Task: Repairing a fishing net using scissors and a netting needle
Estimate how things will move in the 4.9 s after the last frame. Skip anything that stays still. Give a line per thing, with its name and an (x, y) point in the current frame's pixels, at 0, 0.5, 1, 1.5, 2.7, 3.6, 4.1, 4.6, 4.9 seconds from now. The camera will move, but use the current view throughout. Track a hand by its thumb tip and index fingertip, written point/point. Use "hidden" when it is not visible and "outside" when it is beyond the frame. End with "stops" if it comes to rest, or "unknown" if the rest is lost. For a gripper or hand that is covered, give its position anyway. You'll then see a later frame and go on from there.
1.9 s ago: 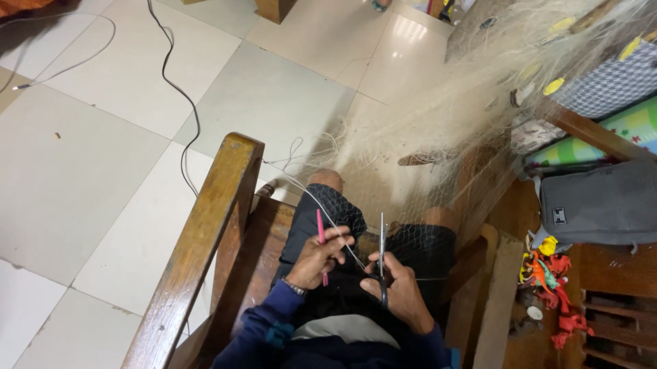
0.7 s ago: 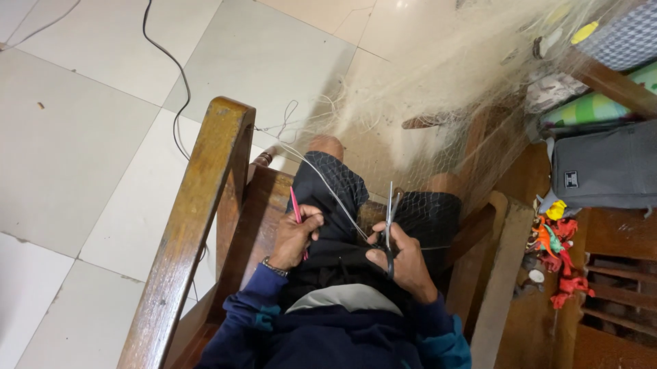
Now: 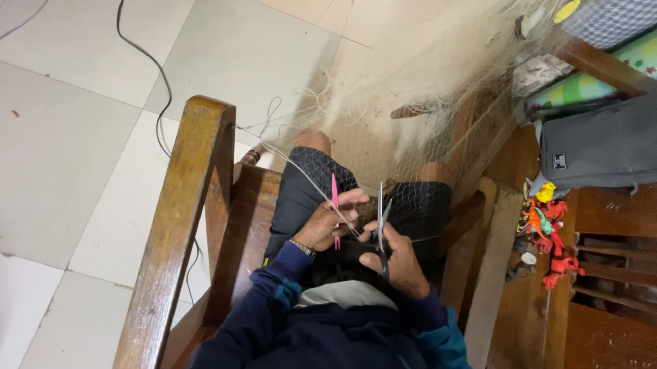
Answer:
pink netting needle: (336, 210) (294, 214) (260, 211) (258, 208) (316, 216) (328, 211) (330, 210) (400, 215) (433, 181)
left hand: (358, 216)/(362, 193) (314, 212)/(313, 209) (279, 206)/(270, 198) (267, 202)/(276, 196) (323, 220)/(331, 209) (334, 226)/(343, 214) (338, 223)/(346, 214) (399, 234)/(397, 249) (349, 199)/(350, 189)
right hand: (359, 257)/(366, 228) (360, 257)/(367, 228) (359, 254)/(366, 225) (356, 239)/(369, 215) (541, 276)/(546, 282) (452, 268)/(468, 263) (492, 318)/(506, 310) (401, 217)/(388, 208) (428, 184)/(418, 183)

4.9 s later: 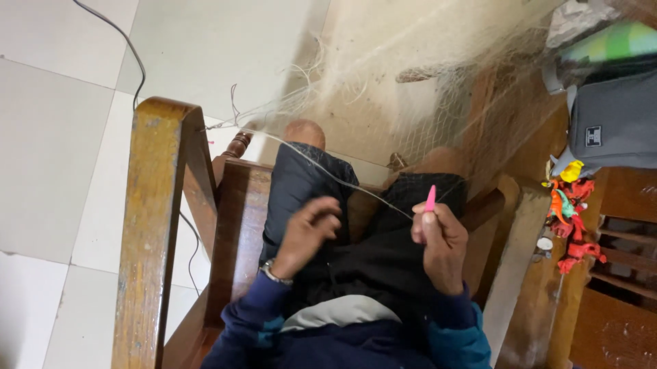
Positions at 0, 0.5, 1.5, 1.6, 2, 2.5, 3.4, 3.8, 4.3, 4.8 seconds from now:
pink netting needle: (430, 207) (375, 225) (371, 260) (371, 261) (372, 264) (370, 264) (375, 249) (293, 226) (318, 237) (327, 241)
translucent fishing net: (426, 64) (418, 74) (412, 88) (412, 87) (411, 85) (414, 83) (396, 83) (391, 76) stops
left hand: (335, 219)/(336, 206) (325, 202)/(327, 198) (329, 236)/(326, 221) (330, 237)/(325, 221) (330, 230)/(325, 215) (322, 214)/(310, 203) (294, 234)/(288, 228) (291, 232)/(292, 223) (286, 230)/(292, 220) (288, 225)/(298, 218)
right hand: (425, 212)/(412, 209) (360, 224)/(361, 220) (358, 258)/(354, 254) (358, 259)/(356, 257) (360, 264)/(358, 264) (361, 264)/(358, 265) (361, 262)/(370, 231) (296, 232)/(286, 211) (330, 237)/(311, 228) (341, 242)/(321, 234)

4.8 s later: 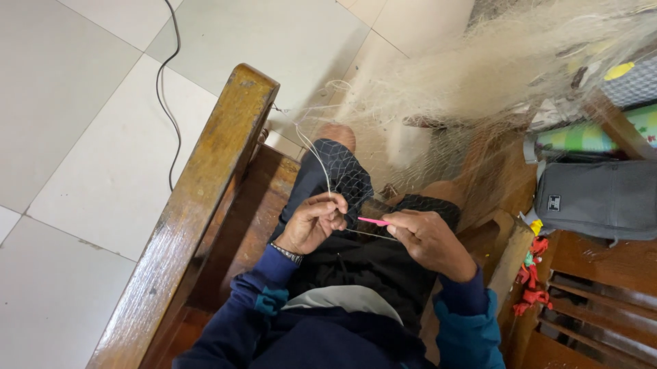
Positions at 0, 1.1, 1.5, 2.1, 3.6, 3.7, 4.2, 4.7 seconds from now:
pink netting needle: (380, 222) (388, 218) (395, 217) (387, 214) (379, 200) (377, 201) (360, 203) (333, 203)
left hand: (335, 205)/(344, 201) (340, 206)/(340, 204) (338, 201)/(336, 201) (335, 193)/(333, 193) (333, 197)/(333, 196) (334, 198)/(333, 196) (329, 203)/(330, 200) (334, 213)/(334, 210)
right hand: (393, 225)/(376, 215) (397, 223)/(383, 214) (407, 229)/(397, 224) (393, 220)/(396, 227) (393, 204)/(388, 199) (393, 206)/(391, 203) (369, 205)/(365, 197) (340, 207)/(339, 200)

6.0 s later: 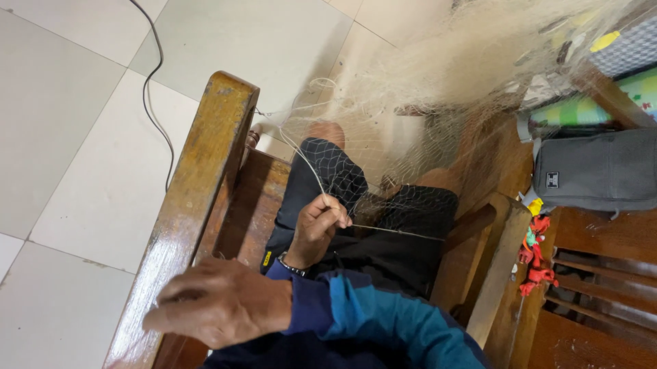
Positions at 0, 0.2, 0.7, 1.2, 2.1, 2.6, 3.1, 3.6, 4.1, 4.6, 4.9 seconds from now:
pink netting needle: (158, 276) (121, 293) (118, 277) (371, 186) (357, 215) (360, 215) (350, 207) (337, 196) (390, 174) (412, 171) (415, 172)
left hand: (341, 211)/(337, 219) (340, 212)/(337, 218) (342, 214)/(343, 222) (332, 211)/(333, 213) (340, 208)/(341, 206) (344, 207)/(343, 205) (344, 207)/(345, 206) (347, 207)/(350, 206) (346, 213)/(347, 213) stops
right hand: (164, 314)/(149, 317) (151, 278)/(134, 274) (148, 269)/(128, 262) (379, 190)/(371, 184) (366, 221)/(360, 213) (366, 220)/(362, 216) (362, 215)/(363, 208) (343, 203)/(342, 198) (394, 171)/(389, 172) (401, 179)/(392, 174) (404, 181)/(396, 178)

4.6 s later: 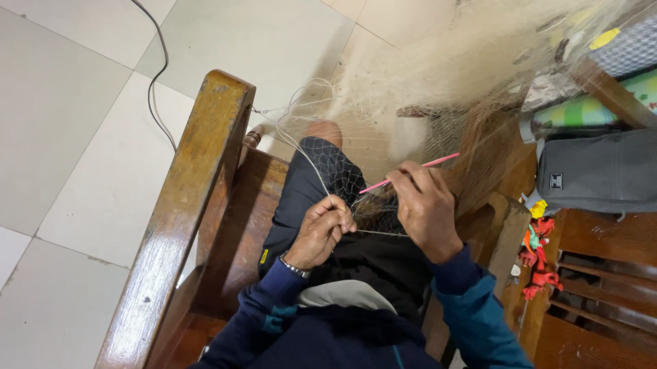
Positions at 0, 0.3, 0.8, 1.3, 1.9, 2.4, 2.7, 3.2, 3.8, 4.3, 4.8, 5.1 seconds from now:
pink netting needle: (409, 172) (413, 173) (406, 182) (408, 178) (361, 225) (391, 246) (336, 319) hidden hidden outside (155, 340) (154, 340)
translucent fishing net: (435, 100) (435, 102) (437, 104) (436, 103) (437, 103) (434, 104) (436, 107) (429, 111) (422, 112) (427, 111) stops
left hand: (344, 216)/(344, 215) (345, 216)/(345, 215) (346, 216)/(346, 215) (346, 215)/(346, 214) (345, 217)/(345, 214) (345, 218)/(345, 217) (346, 220)/(341, 223) (342, 226)/(337, 229) (335, 231)/(331, 233) (336, 232)/(333, 233) (337, 234)/(340, 228) (344, 237)/(346, 220)
right hand: (398, 180)/(389, 175) (402, 183)/(393, 179) (394, 190)/(386, 185) (395, 187)/(388, 182) (369, 220)/(353, 216) (389, 244)/(376, 243) (347, 312)/(334, 314) outside outside outside (178, 344)/(156, 331) (178, 343)/(156, 329)

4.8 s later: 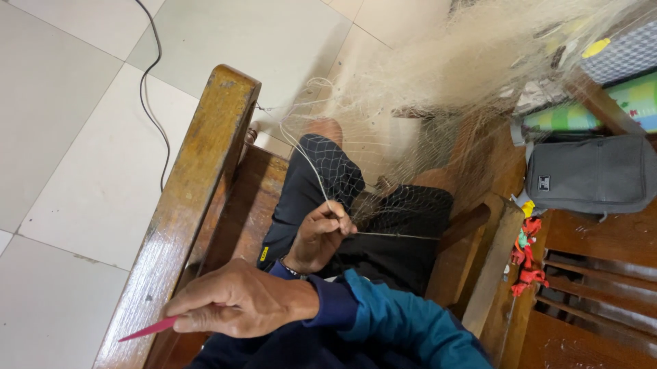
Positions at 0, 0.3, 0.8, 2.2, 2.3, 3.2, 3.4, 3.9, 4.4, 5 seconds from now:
pink netting needle: (162, 325) (162, 324) (155, 310) (295, 183) (368, 171) (358, 217) (344, 202) (355, 181) (291, 231) (168, 327)
left hand: (339, 224)/(342, 219) (346, 227)/(347, 211) (350, 223)/(347, 218) (343, 221)/(342, 223) (340, 219)/(342, 219) (344, 213)/(342, 213) (348, 209)/(346, 208) (355, 215)/(356, 214) (352, 228)/(350, 228) (345, 235)/(344, 238)
right hand: (185, 328)/(163, 316) (186, 328)/(163, 313) (178, 316)/(156, 301) (312, 218)/(297, 206) (379, 176)/(367, 167) (371, 228)/(366, 212) (362, 215)/(354, 197) (353, 180)/(349, 181) (235, 361)/(202, 365) (194, 335)/(172, 317)

